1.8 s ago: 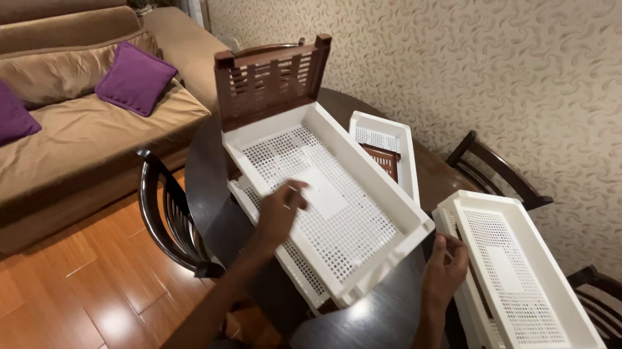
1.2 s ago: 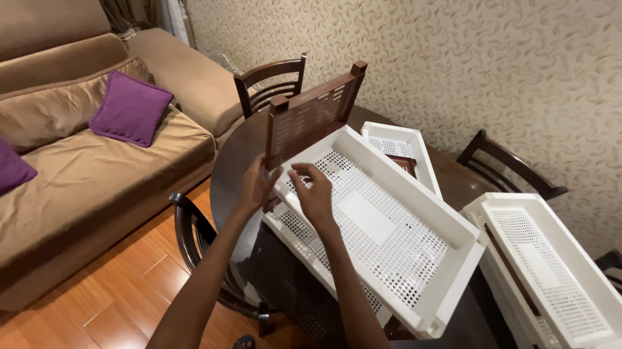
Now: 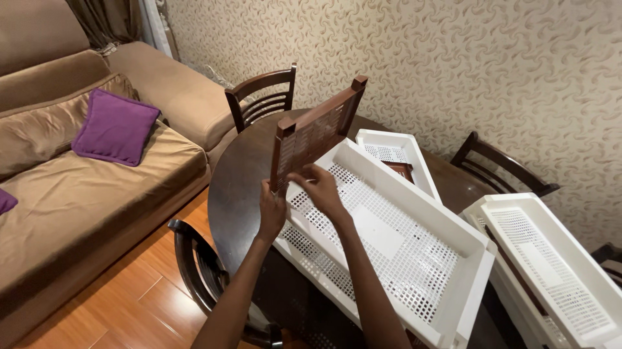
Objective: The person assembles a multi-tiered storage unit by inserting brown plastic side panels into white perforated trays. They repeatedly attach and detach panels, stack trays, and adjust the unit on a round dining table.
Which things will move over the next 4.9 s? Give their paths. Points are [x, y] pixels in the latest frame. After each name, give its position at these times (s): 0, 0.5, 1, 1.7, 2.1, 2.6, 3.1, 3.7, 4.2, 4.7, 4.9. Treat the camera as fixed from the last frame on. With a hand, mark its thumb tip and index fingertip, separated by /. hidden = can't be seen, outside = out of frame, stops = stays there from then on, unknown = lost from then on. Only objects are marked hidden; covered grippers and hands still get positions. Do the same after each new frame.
brown slotted side panel: [317, 136] [319, 134] [319, 134] [322, 134] [324, 131] [330, 129] [325, 129] [320, 127] [319, 126] [328, 120] [330, 123]
left hand: [284, 184]/[280, 185] [284, 195]/[268, 178] [278, 185]/[282, 184] [276, 184]/[284, 186] [290, 191]/[283, 184] [293, 191]/[295, 203] [293, 192]/[289, 191] [289, 194]/[283, 187] [290, 200]/[284, 188] [290, 200]/[285, 188] [292, 199]/[282, 183]
right hand: [292, 179]/[295, 174] [267, 179]/[274, 181] [265, 179]/[272, 181] [266, 179]/[273, 182] [273, 172]/[281, 182] [268, 190]/[277, 172] [275, 171]/[291, 165] [268, 170]/[286, 165] [265, 160]/[286, 160] [268, 147]/[296, 146] [268, 157]/[296, 157]

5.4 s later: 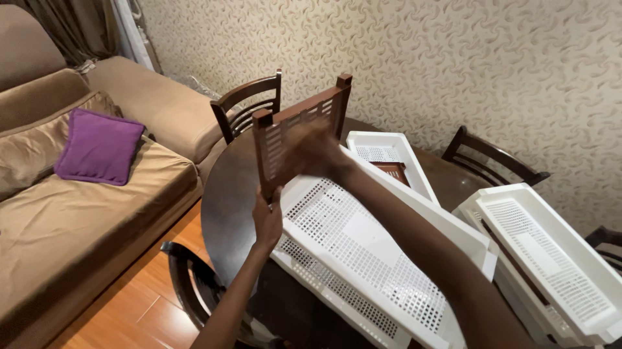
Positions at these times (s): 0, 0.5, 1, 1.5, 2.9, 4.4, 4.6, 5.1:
brown slotted side panel: [302, 136] [299, 141] [294, 142] [300, 143] [425, 182] [411, 190] [426, 194] [426, 194]
white perforated tray: [377, 239] [380, 237] [386, 239] [391, 238] [374, 248] [376, 249] [378, 254] [378, 254]
left hand: [279, 188]/[269, 179] [278, 187]/[268, 185] [282, 187]/[266, 187] [281, 188]/[265, 188] [271, 188]/[260, 197] [272, 190]/[264, 199] [308, 216]/[298, 217] outside/[375, 339]
right hand: [280, 153]/[295, 155] [336, 119]/[328, 134] [335, 114]/[333, 136] [348, 115]/[335, 134] [433, 176]/[434, 185] [422, 174]/[424, 181] [453, 224]/[445, 218] outside/[459, 344]

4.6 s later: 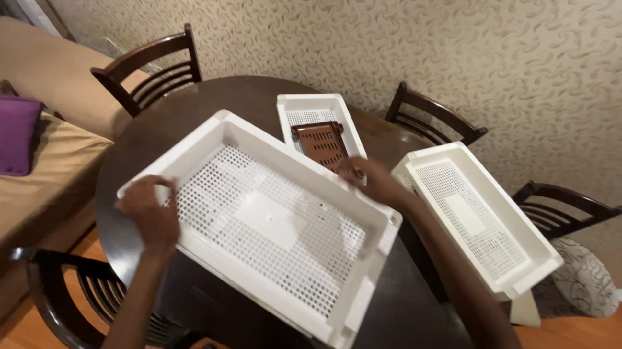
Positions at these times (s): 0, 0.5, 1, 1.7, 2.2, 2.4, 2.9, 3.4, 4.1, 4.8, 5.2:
white perforated tray: [267, 218] [267, 218] [270, 212] [270, 202] [267, 213] [269, 210] [269, 208] [266, 206] [265, 200] [266, 200] [269, 194]
brown slotted side panel: hidden hidden hidden hidden hidden hidden hidden hidden hidden [331, 312] [336, 299]
left hand: [180, 185]/[167, 188] [298, 318]/[263, 304] [350, 332]/[342, 309] [349, 314]/[346, 299] [348, 313]/[342, 295] [349, 313]/[328, 284] [348, 308]/[331, 284] [348, 303]/[339, 287] [341, 294]/[335, 288] [343, 295]/[335, 281] [344, 294]/[336, 301]
right hand: [344, 179]/[341, 173] outside/[339, 299] [331, 346]/[357, 299] [352, 342]/[359, 303] [336, 335]/[340, 321] [333, 320]/[346, 324] [336, 313]/[347, 316] [334, 314]/[346, 316] [331, 307]/[342, 310] [328, 308]/[338, 308] [333, 296]/[343, 300]

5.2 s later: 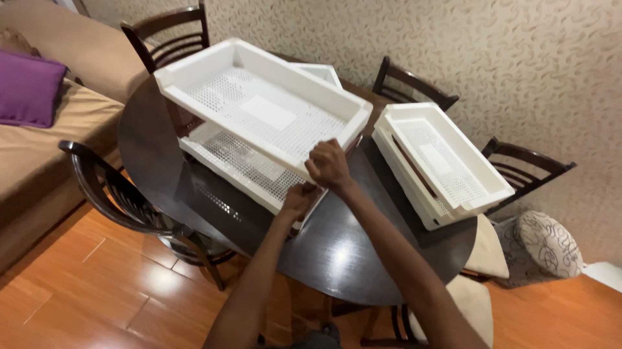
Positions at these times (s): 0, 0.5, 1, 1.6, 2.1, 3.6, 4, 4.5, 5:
white perforated tray: [265, 111] [261, 111] [259, 114] [246, 134] stops
white perforated tray: [248, 169] [248, 169] [248, 169] [236, 205] [276, 230] [261, 238] stops
brown slotted side panel: [316, 197] hidden hidden [288, 211] [274, 215] [267, 220] stops
left hand: [322, 190]/[316, 201] [322, 190]/[313, 198] [315, 189]/[312, 187] [258, 216]/[252, 206] [253, 227]/[220, 233] [314, 209]/[311, 206] [306, 209]/[307, 197] [309, 212]/[307, 207] [313, 213]/[311, 201]
right hand: [309, 164]/[317, 168] [303, 168]/[312, 171] [305, 170]/[309, 170] [350, 149]/[333, 151] [325, 160]/[322, 155] [323, 161]/[320, 154] [324, 161]/[320, 158] [324, 158]/[320, 156] [328, 154]/[322, 154]

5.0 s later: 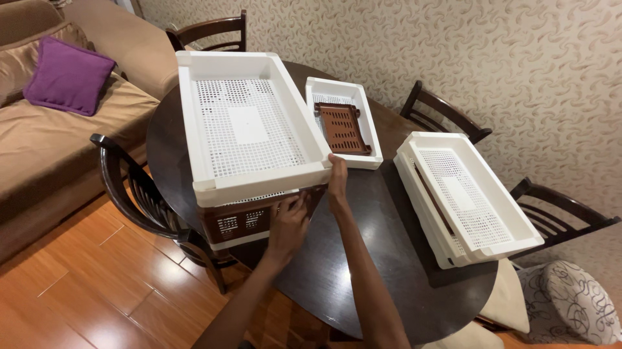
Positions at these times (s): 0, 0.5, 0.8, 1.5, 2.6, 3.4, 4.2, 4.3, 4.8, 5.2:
white perforated tray: [249, 125] [253, 127] [255, 127] [285, 135] [287, 132] [294, 143] [310, 155] stops
white perforated tray: [247, 237] [251, 232] [214, 192] [249, 187] [206, 162] stops
brown slotted side panel: hidden hidden [178, 109] [195, 127] [197, 136] [222, 134] [238, 153] stops
brown slotted side panel: [257, 218] [269, 214] [277, 213] [309, 227] [312, 201] stops
left hand: [308, 215]/[307, 203] [240, 213]/[213, 194] [249, 218]/[227, 198] [326, 233]/[321, 223] [195, 139]/[170, 117] [217, 176]/[215, 142] [247, 209]/[233, 154] [251, 203]/[238, 155] [255, 194]/[242, 158] [252, 199]/[238, 156]
right hand: [333, 156]/[328, 156] [348, 154]/[340, 152] [356, 150]/[349, 151] [408, 154]/[405, 160] [251, 147]/[266, 135] [201, 151]/[231, 159] [233, 182]/[257, 181] [232, 182]/[255, 187] [236, 177]/[253, 185] [236, 174]/[251, 182]

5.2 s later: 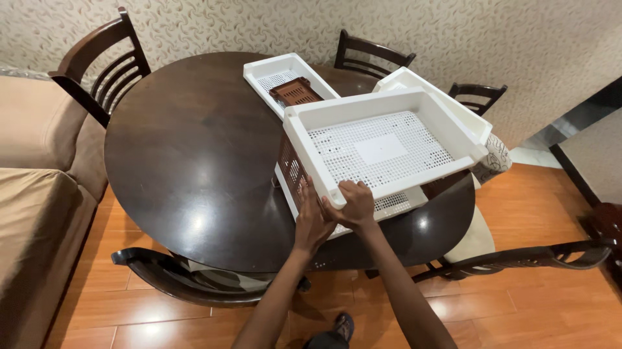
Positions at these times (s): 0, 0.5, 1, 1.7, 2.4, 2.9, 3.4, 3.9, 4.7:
white perforated tray: [389, 204] [389, 204] [389, 204] [389, 204] [389, 204] [389, 204] [391, 213] [373, 221] [373, 221]
brown slotted side panel: [293, 172] [293, 171] [294, 172] [290, 169] [293, 171] [294, 172] [299, 182] [310, 199] [315, 192]
left hand: [344, 212]/[305, 179] [341, 211]/[311, 182] [340, 214]/[311, 185] [329, 213]/[309, 186] [333, 211]/[308, 181] [339, 216]/[309, 183] [351, 231]/[322, 190] [305, 174]/[275, 151] [304, 155]/[300, 132]
right hand: [323, 198]/[337, 198] [322, 197]/[337, 198] [323, 199]/[333, 198] [313, 196]/[353, 181] [320, 190]/[332, 187] [321, 196]/[338, 195] [333, 216]/[354, 201] [359, 155]/[378, 147] [290, 132]/[305, 122]

